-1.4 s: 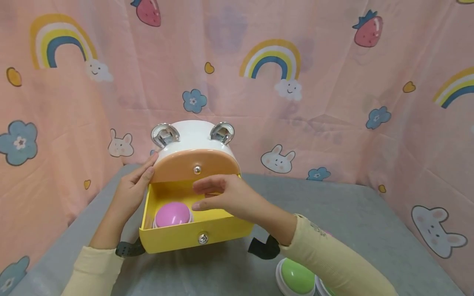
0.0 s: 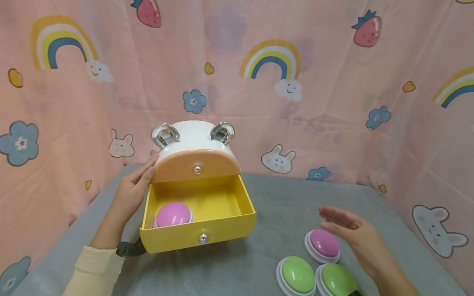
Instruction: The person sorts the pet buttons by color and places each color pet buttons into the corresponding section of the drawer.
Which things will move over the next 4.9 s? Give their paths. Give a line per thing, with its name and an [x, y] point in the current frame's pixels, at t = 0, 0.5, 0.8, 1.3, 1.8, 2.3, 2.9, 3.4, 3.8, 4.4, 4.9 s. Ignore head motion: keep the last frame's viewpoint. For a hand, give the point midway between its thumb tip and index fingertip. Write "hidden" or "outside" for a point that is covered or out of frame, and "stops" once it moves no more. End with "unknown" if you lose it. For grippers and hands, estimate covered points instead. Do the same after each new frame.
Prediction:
pink pet button: [323, 245] [323, 245] [323, 245] [323, 245] [323, 245] [323, 245] [322, 245] [323, 244] [321, 229] [298, 209] [279, 195]
right hand: [326, 212] [335, 218] [336, 222] [337, 225] [332, 231] [328, 234] [329, 238] [329, 235] [327, 221] [307, 200] [289, 188]

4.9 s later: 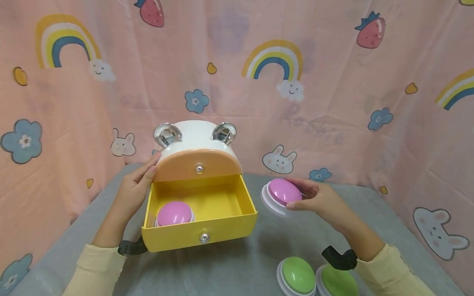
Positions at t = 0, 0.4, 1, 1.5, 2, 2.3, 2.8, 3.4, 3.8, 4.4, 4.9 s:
pink pet button: [282, 197] [270, 192] [252, 186] [240, 189] [228, 192] [224, 196] [217, 202] [216, 204] [213, 205] stops
right hand: [290, 189] [278, 184] [261, 179] [248, 182] [235, 185] [230, 190] [221, 200] [218, 202] [216, 204] [215, 206] [219, 201]

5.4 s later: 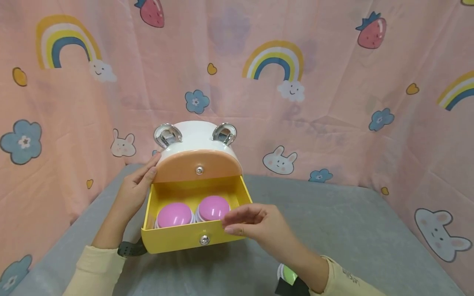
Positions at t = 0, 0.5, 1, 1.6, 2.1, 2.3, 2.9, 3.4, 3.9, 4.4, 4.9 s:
yellow drawer: [199, 220] [199, 220] [199, 220] [199, 219] [199, 215] [199, 212] [198, 207] [197, 201] [197, 197] [196, 193] [197, 191]
right hand: [230, 221] [219, 250] [213, 247] [211, 241] [208, 233] [208, 227] [207, 219] [206, 209] [204, 203] [204, 198] [205, 195]

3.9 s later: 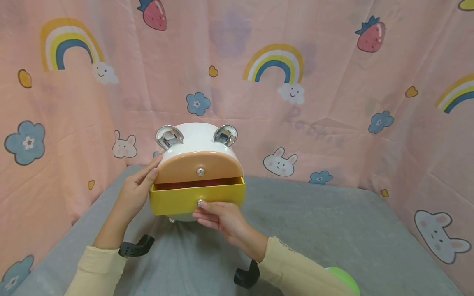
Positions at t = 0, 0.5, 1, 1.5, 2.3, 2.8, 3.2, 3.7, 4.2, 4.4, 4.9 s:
gray-green drawer: [185, 218] [185, 218] [185, 218] [185, 218] [185, 218] [185, 218] [185, 218] [185, 218] [185, 218] [185, 218] [195, 210]
right hand: [205, 204] [205, 199] [205, 196] [206, 196] [205, 197] [206, 197] [206, 200] [209, 212] [209, 216] [207, 218] [205, 212]

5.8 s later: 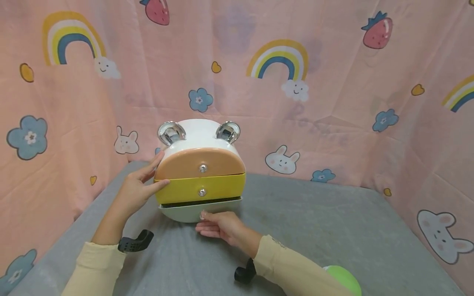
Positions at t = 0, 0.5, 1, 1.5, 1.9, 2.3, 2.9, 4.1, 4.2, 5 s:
gray-green drawer: [200, 210] [201, 214] [202, 219] [203, 225] [204, 229] [204, 232] stops
right hand: [207, 214] [208, 223] [210, 234] [211, 245] [211, 254] [211, 258] [211, 263] [286, 255] [291, 255] [305, 260]

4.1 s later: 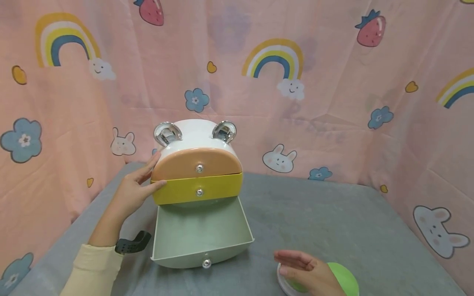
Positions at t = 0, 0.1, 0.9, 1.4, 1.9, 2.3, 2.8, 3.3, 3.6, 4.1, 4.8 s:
green pet button: [293, 282] [293, 282] [293, 282] [297, 274] [295, 275] [287, 260] [258, 233] [230, 224] [217, 221] [207, 226] [203, 236]
right hand: [283, 254] [288, 253] [303, 257] [303, 264] [300, 267] [290, 250] [265, 224] [236, 217] [223, 215] [213, 220] [207, 233]

